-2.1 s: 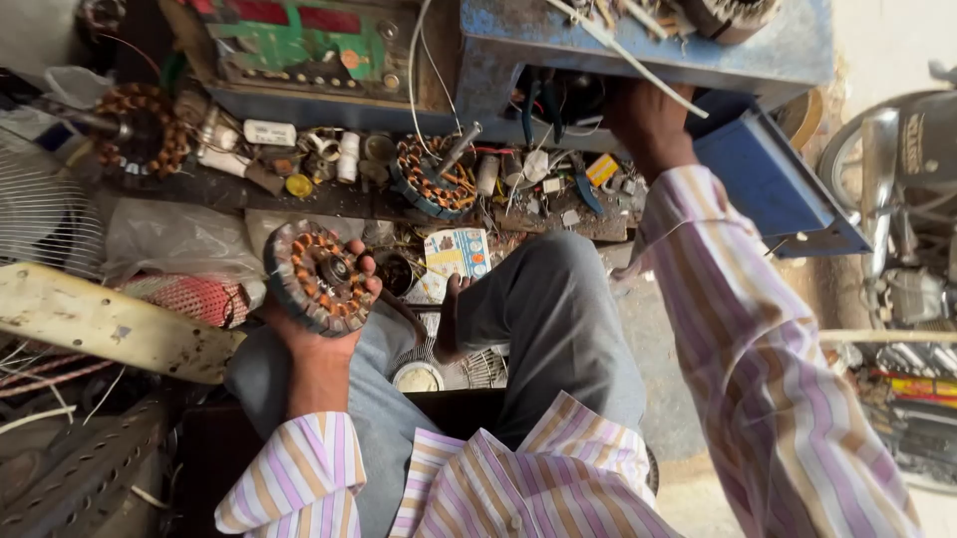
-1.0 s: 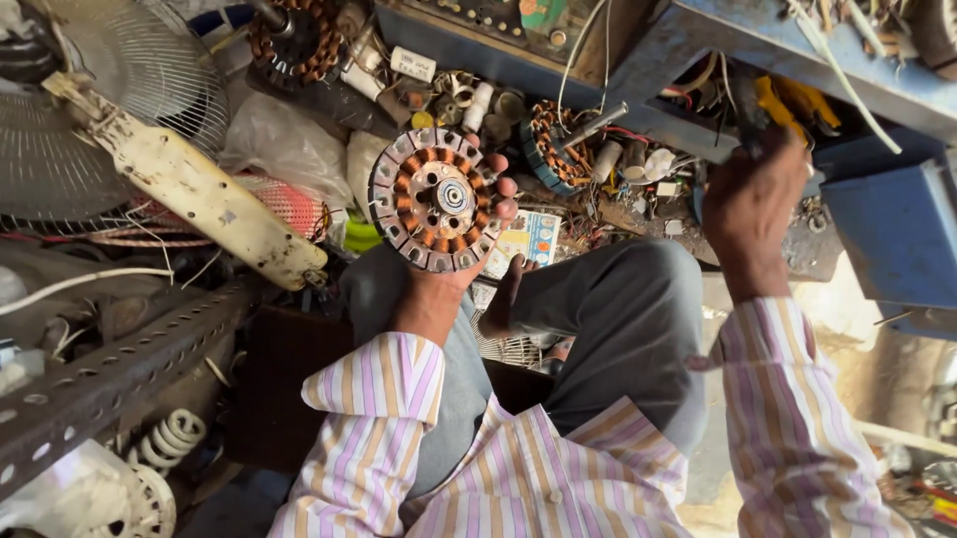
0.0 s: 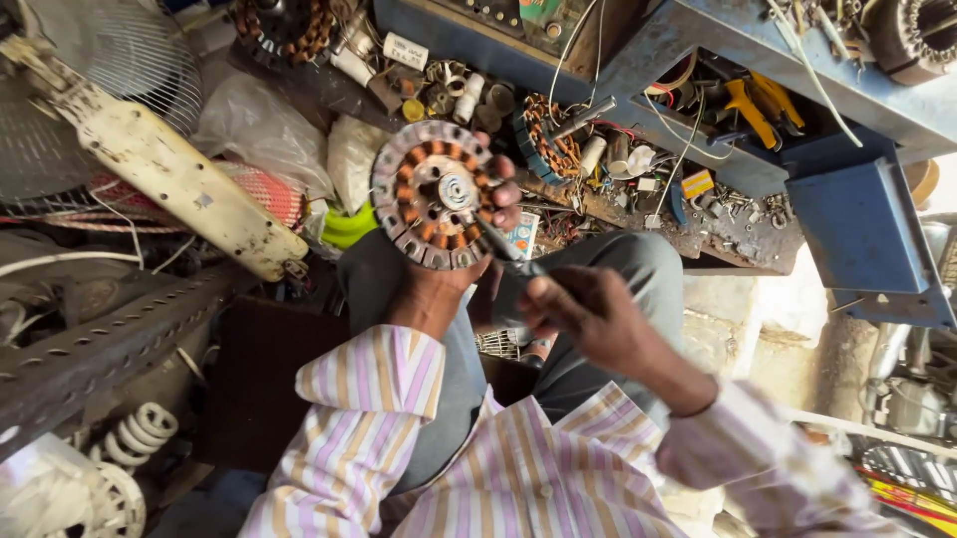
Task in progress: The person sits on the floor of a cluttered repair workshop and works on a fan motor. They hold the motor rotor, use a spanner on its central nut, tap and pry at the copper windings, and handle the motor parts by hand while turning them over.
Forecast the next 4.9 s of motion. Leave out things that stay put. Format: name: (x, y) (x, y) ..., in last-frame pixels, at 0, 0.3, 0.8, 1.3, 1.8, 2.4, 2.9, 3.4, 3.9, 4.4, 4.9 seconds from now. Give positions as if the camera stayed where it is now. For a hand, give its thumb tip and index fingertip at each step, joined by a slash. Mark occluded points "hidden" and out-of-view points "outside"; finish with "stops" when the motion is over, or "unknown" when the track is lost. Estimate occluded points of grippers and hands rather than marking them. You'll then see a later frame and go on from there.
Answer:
round fan motor stator with copper windings: (437, 194) (426, 237) (321, 186) (358, 200) (415, 222) (429, 246) (438, 209) (346, 190) (412, 179) (417, 185) (428, 199)
long-nose pliers with dark blue handles: (517, 266) (477, 321) (490, 307) (502, 292) (513, 279) (489, 328) (496, 280) (497, 278) (500, 275) (516, 269) (482, 266)
left hand: (415, 161)/(479, 136) (395, 208)/(494, 177) (301, 179)/(353, 150) (332, 177)/(393, 154) (405, 191)/(461, 174) (415, 205)/(498, 208) (389, 187)/(428, 184) (306, 171)/(365, 154) (400, 147)/(448, 131) (401, 154)/(455, 133) (414, 172)/(476, 154)
right hand: (543, 281)/(526, 299) (509, 316)/(500, 364) (519, 304)/(525, 309) (497, 270)/(505, 294) (532, 288)/(527, 307) (517, 325)/(520, 373) (492, 290)/(504, 300) (498, 275)/(512, 261) (516, 295)/(504, 303) (531, 293)/(522, 308) (493, 288)/(494, 318)

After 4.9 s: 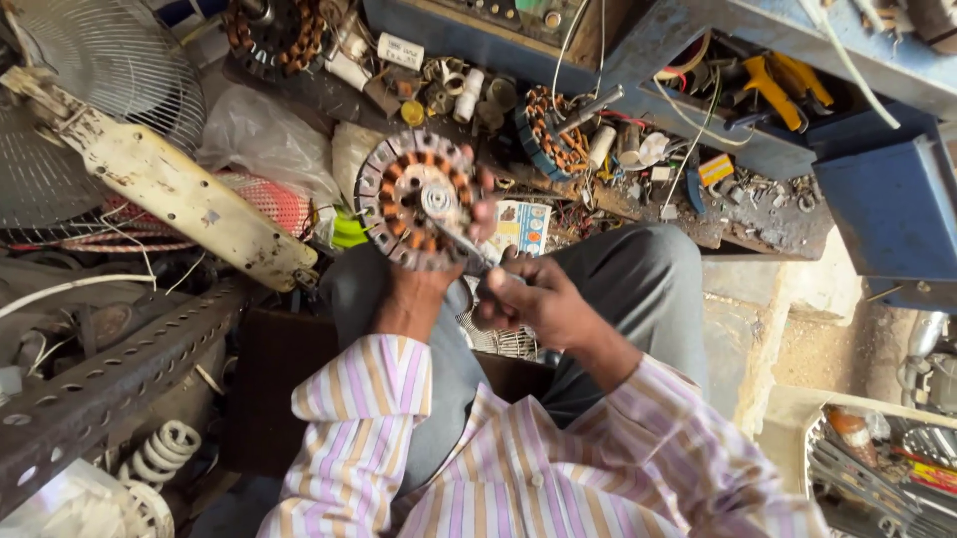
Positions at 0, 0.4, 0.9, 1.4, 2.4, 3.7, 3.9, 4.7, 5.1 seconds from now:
round fan motor stator with copper windings: (420, 200) (456, 211) (400, 198) (433, 187) (445, 198) (560, 221) (554, 202) (493, 166) (501, 177)
long-nose pliers with dark blue handles: (480, 260) (565, 269) (542, 271) (514, 273) (527, 286) (571, 298) (546, 272) (558, 268) (547, 279)
left hand: (403, 174)/(465, 151) (418, 189)/(436, 175) (365, 178)/(411, 167) (409, 155)/(472, 128) (432, 165)/(482, 135) (542, 173)/(580, 180) (539, 179)/(541, 133) (457, 137)/(480, 109) (472, 142)/(527, 136)
right hand: (492, 285)/(495, 314) (558, 292)/(563, 308) (510, 270)/(527, 266) (533, 292)/(523, 307) (549, 313)/(531, 327) (566, 317)/(555, 333) (530, 282)/(529, 283) (553, 297)/(536, 288) (548, 307)/(534, 315)

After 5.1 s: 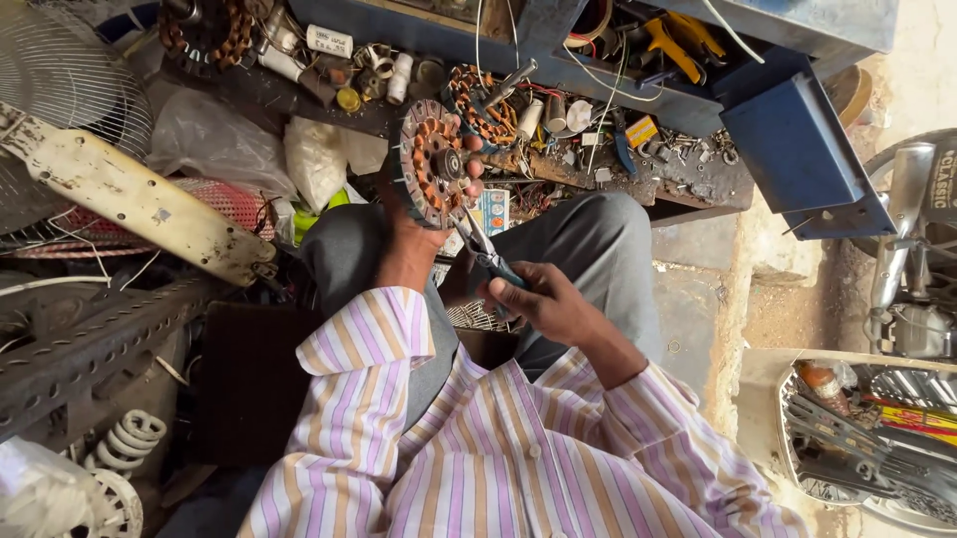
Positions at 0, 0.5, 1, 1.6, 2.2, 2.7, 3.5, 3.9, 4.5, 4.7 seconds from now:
round fan motor stator with copper windings: (434, 164) (433, 170) (450, 209) (336, 186) (384, 179) (404, 211) (332, 181) (348, 182) (362, 204) (411, 210)
long-nose pliers with dark blue handles: (492, 259) (476, 251) (509, 272) (456, 238) (465, 255) (445, 287) (475, 231) (448, 257) (431, 265) (455, 279)
left hand: (399, 133)/(453, 122) (403, 140)/(459, 118) (427, 171)/(444, 149) (296, 173)/(343, 162) (360, 144)/(403, 108) (377, 164)/(436, 143) (306, 147)/(347, 138) (325, 148)/(363, 107) (349, 163)/(389, 134) (414, 175)/(431, 151)
right hand: (494, 285)/(486, 297) (464, 256)/(447, 277) (507, 293)/(507, 289) (471, 264)/(482, 252) (477, 281)/(480, 299) (448, 303)/(462, 331) (477, 251)/(487, 259) (462, 283)/(465, 295) (458, 273)/(428, 294) (470, 293)/(456, 317)

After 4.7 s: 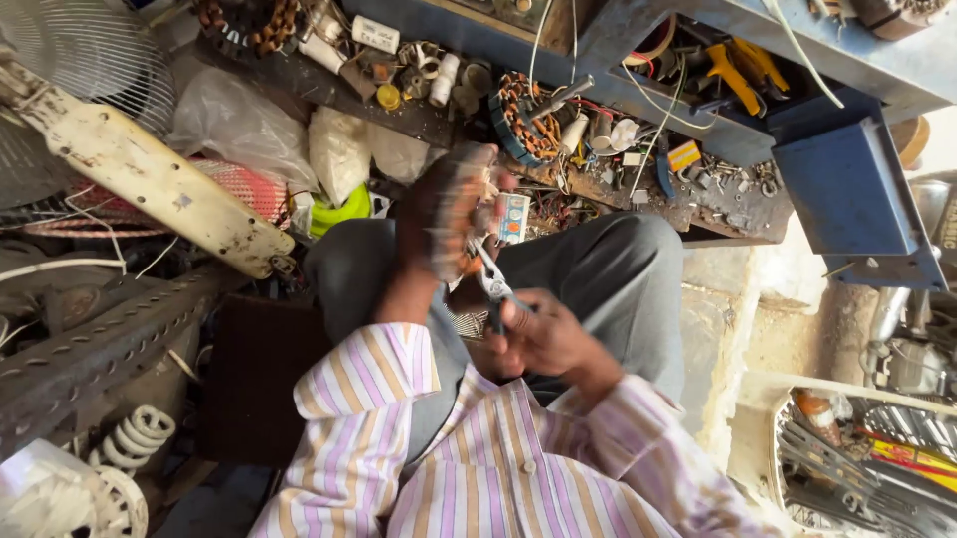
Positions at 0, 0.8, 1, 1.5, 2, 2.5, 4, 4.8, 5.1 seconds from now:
round fan motor stator with copper windings: (461, 212) (370, 177) (411, 185) (422, 201) (342, 190) (335, 174) (545, 187) (411, 164) (342, 175)
long-nose pliers with dark blue handles: (496, 287) (494, 243) (528, 263) (480, 265) (490, 252) (472, 223) (552, 283) (529, 272) (468, 234)
left hand: (471, 178)/(486, 154) (342, 152)/(396, 139) (390, 149)/(443, 126) (402, 167)/(460, 135) (307, 164)/(348, 136) (306, 141)/(360, 137) (531, 130)/(591, 114) (373, 143)/(426, 133) (292, 153)/(352, 134)
right hand: (511, 303)/(493, 325) (500, 260)/(507, 267) (533, 286)/(529, 297) (497, 284)/(495, 310) (485, 260)/(494, 264) (480, 245)/(489, 245) (585, 298)/(568, 347) (528, 281)/(540, 286) (472, 250)/(488, 247)

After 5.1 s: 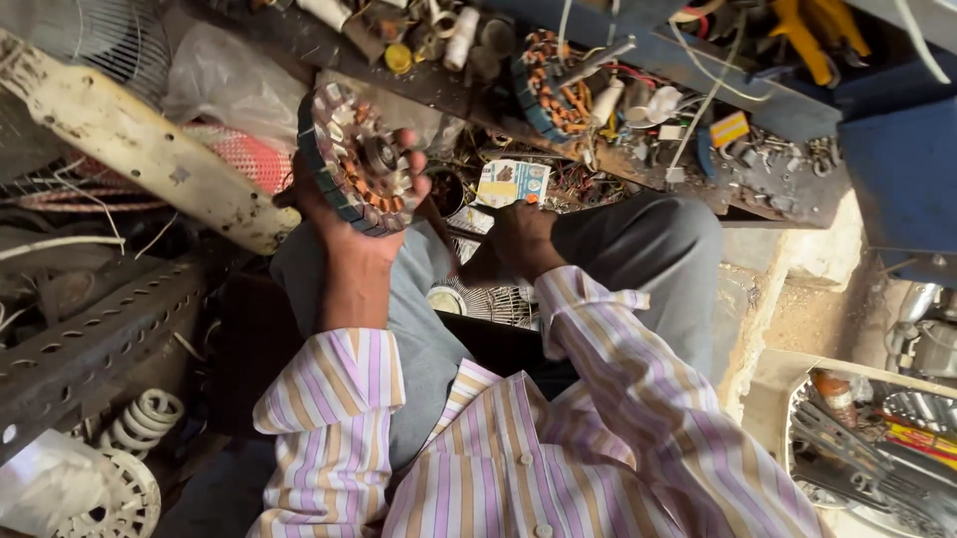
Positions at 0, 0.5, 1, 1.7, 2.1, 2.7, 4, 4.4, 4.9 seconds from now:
round fan motor stator with copper windings: (357, 158) (466, 153) (585, 209) (465, 134) (390, 145) (512, 144) (586, 164) (479, 139) (411, 135)
long-nose pliers with dark blue handles: (493, 212) (563, 265) (617, 296) (559, 251) (515, 210) (579, 266) (823, 228) (615, 236) (517, 206)
left hand: (305, 135)/(368, 114) (444, 103)/(512, 66) (596, 131)/(680, 135) (437, 102)/(507, 88) (357, 112)/(420, 83) (507, 95)/(564, 70) (568, 125)/(590, 94) (468, 92)/(486, 117) (374, 106)/(428, 87)
right hand: (497, 229)/(514, 225) (580, 297)/(563, 296) (644, 308)/(608, 339) (560, 272)/(568, 273) (520, 235)/(521, 247) (594, 297)/(572, 305) (824, 240)/(779, 240) (596, 235)/(599, 256) (528, 216)/(534, 230)

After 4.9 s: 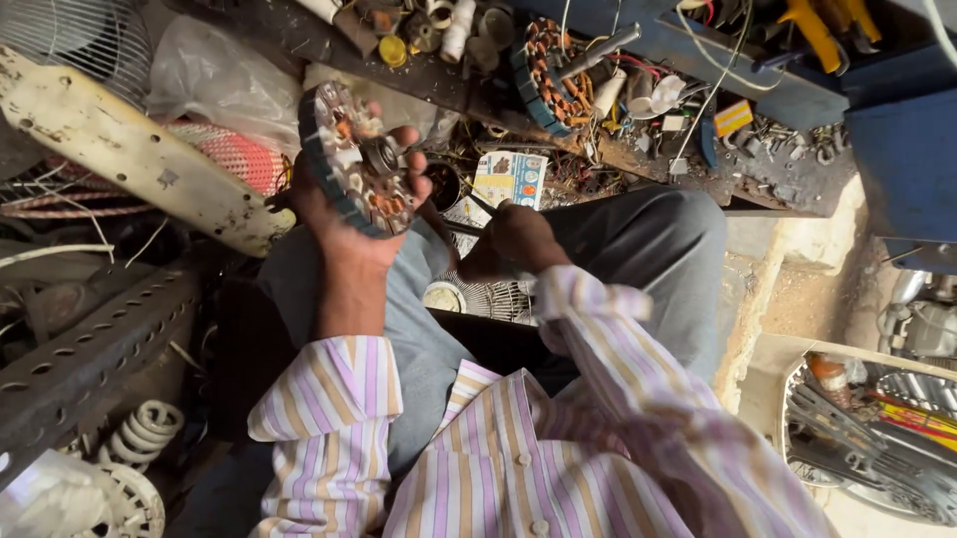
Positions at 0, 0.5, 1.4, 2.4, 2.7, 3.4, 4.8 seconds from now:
round fan motor stator with copper windings: (357, 158) (420, 161) (451, 193) (540, 193) (353, 130) (424, 160) (497, 167)
long-nose pliers with dark blue handles: (486, 208) (518, 269) (506, 288) (664, 213) (524, 228) (524, 245) (565, 265)
left hand: (314, 133)/(369, 108) (381, 112)/(457, 71) (429, 128)/(519, 107) (500, 141)/(499, 89) (316, 115)/(375, 90) (384, 132)/(438, 134) (465, 122)/(496, 111)
right hand: (497, 216)/(505, 229) (524, 300)/(520, 306) (521, 301)/(507, 344) (643, 227)/(643, 251) (527, 252)/(546, 254) (521, 269)/(526, 281) (547, 294)/(549, 296)

